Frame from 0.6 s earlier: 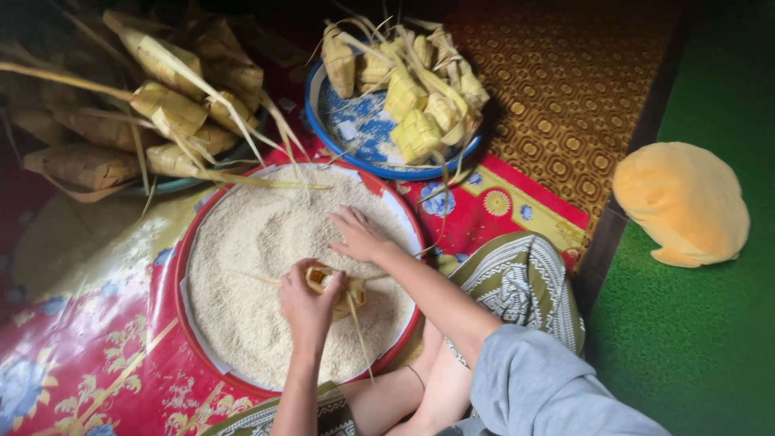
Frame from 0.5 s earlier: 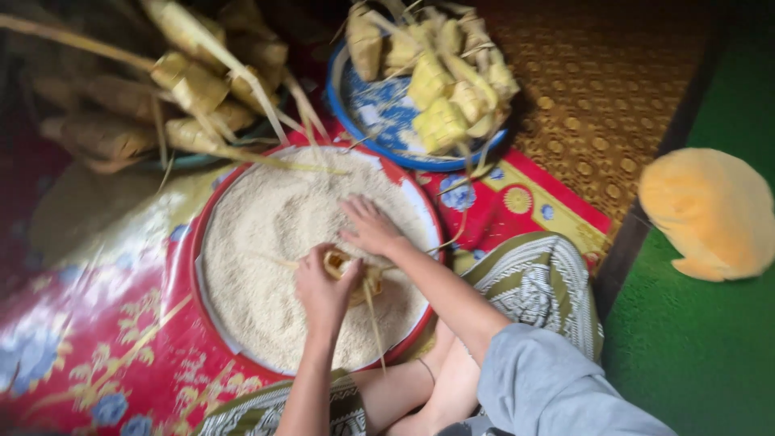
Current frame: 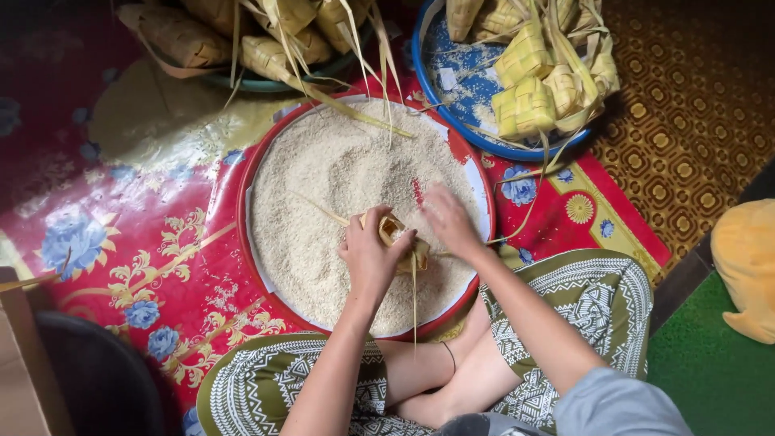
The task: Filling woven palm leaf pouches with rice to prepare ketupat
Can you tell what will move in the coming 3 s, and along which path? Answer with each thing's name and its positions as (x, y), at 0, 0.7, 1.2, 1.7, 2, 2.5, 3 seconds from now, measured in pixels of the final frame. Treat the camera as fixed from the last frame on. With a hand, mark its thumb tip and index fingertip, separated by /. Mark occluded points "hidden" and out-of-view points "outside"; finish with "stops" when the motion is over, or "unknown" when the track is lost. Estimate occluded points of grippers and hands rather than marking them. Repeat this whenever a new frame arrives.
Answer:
left hand: (415, 235)/(390, 212) (410, 235)/(386, 212) (415, 233)/(399, 222) (410, 228)/(390, 210) (411, 240)/(390, 221) (399, 222)/(383, 211) (403, 228)/(386, 213)
right hand: (425, 212)/(420, 195) (409, 276)/(415, 223) (419, 185)/(425, 189) (422, 162)/(429, 192) (391, 206)/(383, 191) (440, 174)/(436, 197) (423, 176)/(423, 193)

